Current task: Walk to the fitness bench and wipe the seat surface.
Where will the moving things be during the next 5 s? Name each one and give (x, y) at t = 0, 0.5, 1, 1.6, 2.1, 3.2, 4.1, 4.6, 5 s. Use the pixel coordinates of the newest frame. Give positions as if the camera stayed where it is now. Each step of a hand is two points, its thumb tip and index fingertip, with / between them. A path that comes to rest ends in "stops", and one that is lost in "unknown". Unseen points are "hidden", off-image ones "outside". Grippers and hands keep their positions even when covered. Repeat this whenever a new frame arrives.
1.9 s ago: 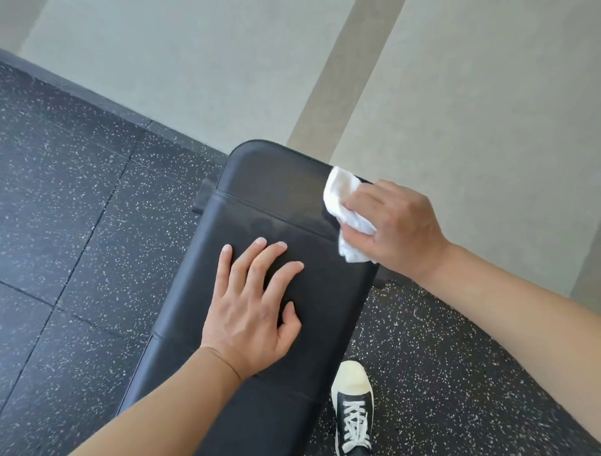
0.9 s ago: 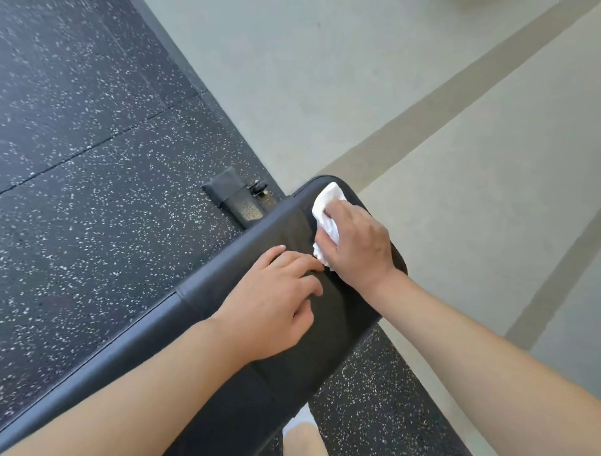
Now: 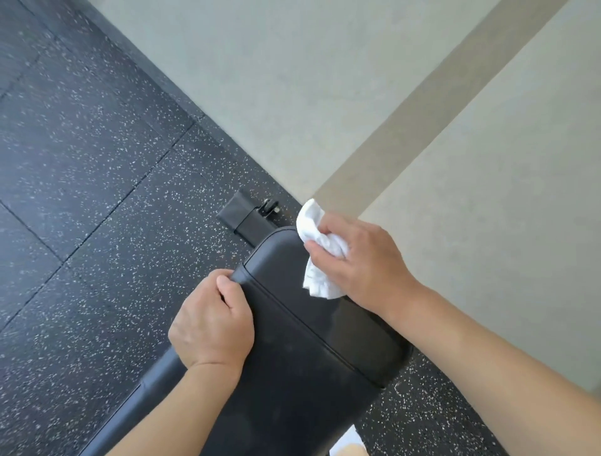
white cleaning cloth: (321, 249) (250, 243) (269, 231) (363, 280) (409, 321) (354, 271) (407, 304) (396, 389) (401, 384)
left hand: (215, 280)/(233, 275) (213, 281)/(231, 283) (213, 280)/(230, 277) (212, 282)/(226, 294) (214, 281)/(225, 303) (217, 284)/(226, 277) (214, 276)/(222, 280) (219, 282)/(218, 274) (220, 283)/(215, 273)
right hand: (309, 242)/(324, 245) (237, 236)/(261, 233) (257, 215)/(284, 219) (347, 259)/(359, 275) (402, 297)/(412, 320) (351, 249)/(360, 267) (413, 289)/(418, 321) (409, 383)/(400, 400) (407, 379)/(404, 399)

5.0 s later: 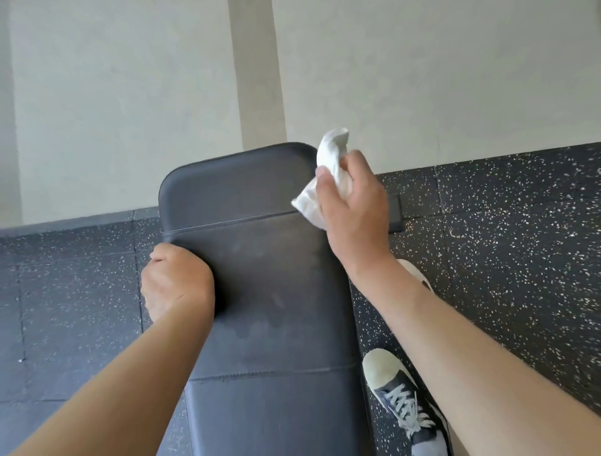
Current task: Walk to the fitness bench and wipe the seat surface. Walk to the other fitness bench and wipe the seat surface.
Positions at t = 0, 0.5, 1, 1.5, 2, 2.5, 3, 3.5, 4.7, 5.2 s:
white cleaning cloth: (325, 180) (228, 168) (254, 297) (166, 292) (209, 264) (264, 311) (214, 388) (219, 264) outside outside
left hand: (153, 257)/(170, 266) (150, 255)/(176, 263) (152, 257)/(183, 261) (184, 404)/(196, 388) (190, 399)/(196, 386) (192, 398)/(196, 387) (191, 399)/(197, 386) (189, 399)/(195, 390) outside outside
right hand: (325, 172)/(338, 187) (237, 168)/(233, 163) (263, 297)/(265, 296) (164, 297)/(172, 287) (207, 264)/(215, 255) (263, 307)/(260, 298) (227, 370)/(229, 375) (217, 271)/(223, 263) outside outside

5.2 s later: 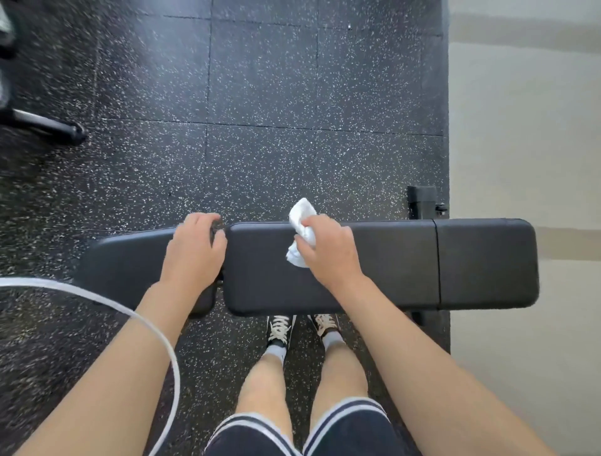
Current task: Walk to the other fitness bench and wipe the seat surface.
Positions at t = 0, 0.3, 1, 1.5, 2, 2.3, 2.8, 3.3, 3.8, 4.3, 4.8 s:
white cleaning cloth: (302, 232) (328, 189) hidden hidden hidden hidden hidden hidden hidden hidden hidden
left hand: (218, 232)/(217, 219) (176, 201)/(172, 177) unknown
right hand: (300, 236)/(304, 230) (324, 196)/(328, 183) unknown

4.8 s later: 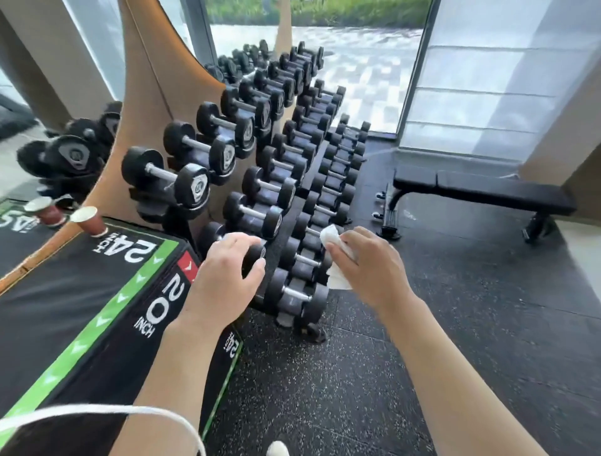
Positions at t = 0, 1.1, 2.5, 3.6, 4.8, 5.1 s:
white cleaning cloth: (336, 254) (435, 197) (541, 130) (519, 88) (468, 73) (453, 90)
left hand: (258, 262)/(259, 244) (378, 185)/(379, 173) (492, 123)/(489, 115) (484, 86)/(478, 81) (444, 65)/(442, 63) (427, 83)/(425, 81)
right hand: (331, 243)/(340, 253) (438, 182)/(441, 199) (543, 120)/(546, 132) (520, 79)/(521, 89) (467, 68)/(467, 71) (451, 86)/(451, 89)

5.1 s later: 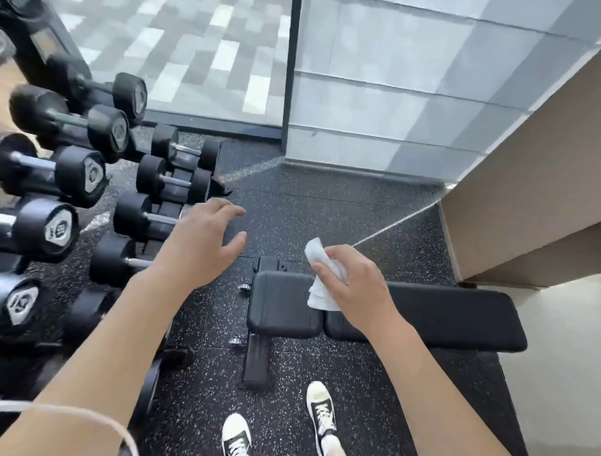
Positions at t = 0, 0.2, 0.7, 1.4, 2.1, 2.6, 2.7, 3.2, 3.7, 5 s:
white cleaning cloth: (324, 274) (305, 270) (280, 303) (263, 289) (300, 289) (280, 279) (273, 277) (272, 277) (271, 277) (301, 283)
left hand: (243, 234)/(240, 212) (240, 259)/(238, 242) (245, 315)/(242, 302) (258, 322)/(251, 309) (271, 294)/(263, 280) (269, 294)/(262, 280) (268, 295)/(262, 281) (268, 295)/(261, 281) (269, 295)/(261, 283) (264, 307)/(250, 303)
right hand: (319, 262)/(321, 257) (300, 261)/(302, 257) (275, 299)/(277, 297) (264, 290)/(265, 287) (301, 289)/(301, 286) (281, 280)/(283, 278) (275, 277)/(277, 277) (273, 277)/(274, 276) (271, 280)/(272, 276) (300, 284)/(299, 279)

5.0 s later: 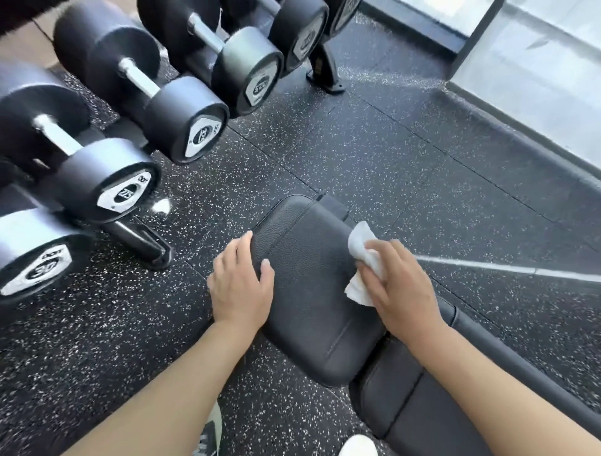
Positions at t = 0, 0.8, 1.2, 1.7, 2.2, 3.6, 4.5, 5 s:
white cleaning cloth: (364, 262) (328, 267) (275, 223) (308, 211) (310, 207) (278, 211) (288, 199) (267, 214)
left hand: (265, 261)/(247, 235) (257, 264)/(245, 238) (258, 266)/(246, 238) (259, 265)/(245, 237) (259, 266)/(245, 237) (261, 269)/(246, 238) (262, 271)/(242, 242) (232, 257)/(237, 248)
right hand: (361, 264)/(366, 251) (330, 272)/(328, 263) (276, 227)/(281, 224) (307, 216)/(314, 216) (312, 211)/(314, 205) (277, 212)/(284, 211) (288, 194)/(297, 199) (257, 210)/(278, 212)

